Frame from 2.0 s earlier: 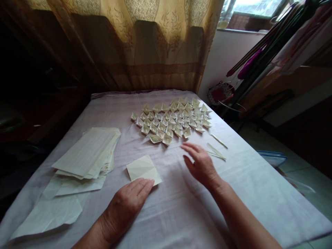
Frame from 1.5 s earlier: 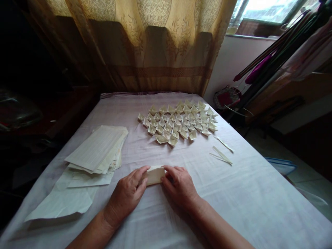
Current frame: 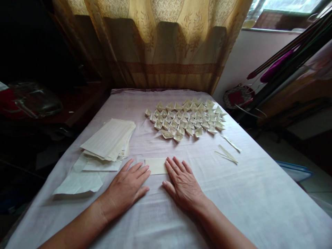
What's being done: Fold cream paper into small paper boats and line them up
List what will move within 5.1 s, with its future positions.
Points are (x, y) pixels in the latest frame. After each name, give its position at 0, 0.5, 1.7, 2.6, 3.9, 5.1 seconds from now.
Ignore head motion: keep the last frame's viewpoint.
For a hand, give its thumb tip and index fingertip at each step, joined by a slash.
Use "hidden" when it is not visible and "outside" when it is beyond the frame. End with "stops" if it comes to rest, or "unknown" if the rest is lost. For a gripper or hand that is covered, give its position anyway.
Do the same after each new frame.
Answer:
cream paper square: (156, 166) (162, 165) (161, 174) (164, 168) stops
left hand: (149, 186)/(152, 173) (153, 168)/(153, 173) (164, 169)/(166, 164) (156, 171)/(157, 172) (161, 173)/(165, 168) (161, 175)/(165, 169)
right hand: (164, 181)/(164, 163) (167, 178)/(166, 162) (170, 180)/(164, 179) (171, 173)/(169, 172) (172, 168)/(170, 173) (173, 174)/(166, 172)

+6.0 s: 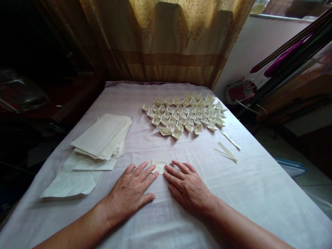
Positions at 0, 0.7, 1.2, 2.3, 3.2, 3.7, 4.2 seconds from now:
thin paper strips: (227, 152) (229, 144) (230, 139) (244, 139) stops
left hand: (156, 194)/(159, 175) (153, 190)/(157, 173) (153, 189)/(157, 173) (156, 189)/(157, 173) (156, 168)/(158, 163) (157, 168)/(159, 164) (160, 167)/(157, 173)
right hand: (171, 185)/(163, 175) (212, 153)/(209, 145) (228, 141)/(231, 140) (213, 137)/(210, 134) (168, 170)/(163, 162) (163, 170)/(163, 170) (164, 172)/(162, 174)

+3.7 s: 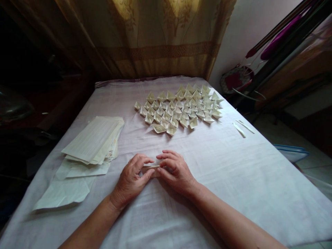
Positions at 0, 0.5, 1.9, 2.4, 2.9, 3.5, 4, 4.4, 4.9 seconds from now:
cream paper square: (153, 169) (154, 170) (153, 175) (157, 177) (154, 176) (150, 169) (152, 171) (155, 175) (155, 169)
left hand: (151, 168)/(153, 164) (153, 168)/(151, 174) (149, 170)/(150, 172) (152, 170)/(152, 175) (147, 164)/(146, 169) (145, 160)/(142, 165) (146, 162)/(146, 167) (150, 167)/(150, 171) (148, 166)/(148, 163)
right hand: (158, 169)/(158, 170) (158, 173)/(157, 174) (160, 168)/(159, 172) (156, 173)/(156, 174) (158, 169)/(165, 181) (155, 173)/(162, 180) (158, 173)/(165, 180) (162, 168)/(161, 176) (158, 172)/(164, 180)

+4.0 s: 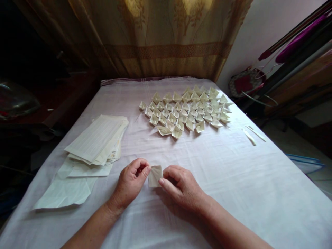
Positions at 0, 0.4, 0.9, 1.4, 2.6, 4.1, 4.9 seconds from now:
cream paper square: (155, 176) (158, 181) (158, 174) (156, 169) (157, 172) (155, 165) (155, 161)
left hand: (150, 167)/(149, 171) (154, 172)/(153, 176) (152, 170)/(152, 166) (148, 169)/(150, 171) (150, 171)/(155, 167) (154, 180)/(154, 175) (150, 171)/(152, 166)
right hand: (161, 178)/(169, 187) (166, 174)/(165, 182) (162, 177)/(167, 187) (168, 172)/(166, 166) (163, 176)/(164, 179) (161, 175)/(159, 175) (161, 165)/(163, 169)

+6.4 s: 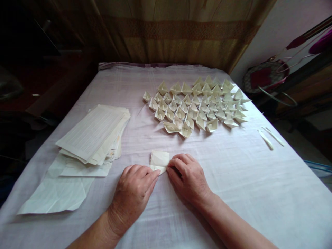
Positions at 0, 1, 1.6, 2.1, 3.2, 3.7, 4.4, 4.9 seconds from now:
cream paper square: (159, 162) (159, 162) (159, 162) (158, 162) (157, 163) (157, 166) (161, 160) (156, 179)
left hand: (156, 177)/(160, 173) (155, 176)/(159, 172) (156, 176)/(160, 172) (154, 177)/(159, 173) (152, 197)/(155, 178) (148, 196)/(149, 186) (156, 169)/(153, 176) (144, 189)/(153, 185)
right hand: (169, 166)/(169, 169) (168, 165)/(168, 169) (163, 167)/(168, 169) (167, 165)/(169, 168) (167, 165)/(168, 167) (167, 165)/(168, 168) (177, 169)/(166, 158) (167, 187)/(163, 188)

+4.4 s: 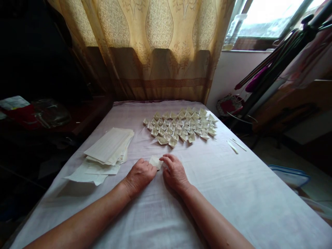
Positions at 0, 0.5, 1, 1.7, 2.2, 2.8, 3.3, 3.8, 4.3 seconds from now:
cream paper square: (156, 163) (152, 174) (152, 173) (149, 172) (149, 171) (150, 171) (149, 171) (152, 171) (152, 172)
left hand: (152, 168)/(150, 174) (144, 181)/(150, 179) (143, 184)/(151, 181) (143, 184)/(149, 182) (143, 183)/(151, 179) (143, 183)/(152, 177) (143, 183)/(153, 178) (143, 186)/(153, 181) (141, 186)/(152, 183)
right hand: (168, 170)/(159, 161) (160, 180)/(157, 182) (159, 177)/(157, 179) (157, 172)/(158, 176) (157, 172)/(158, 176) (157, 172)/(158, 175) (158, 173)/(158, 176) (154, 174)/(156, 170) (163, 171)/(162, 169)

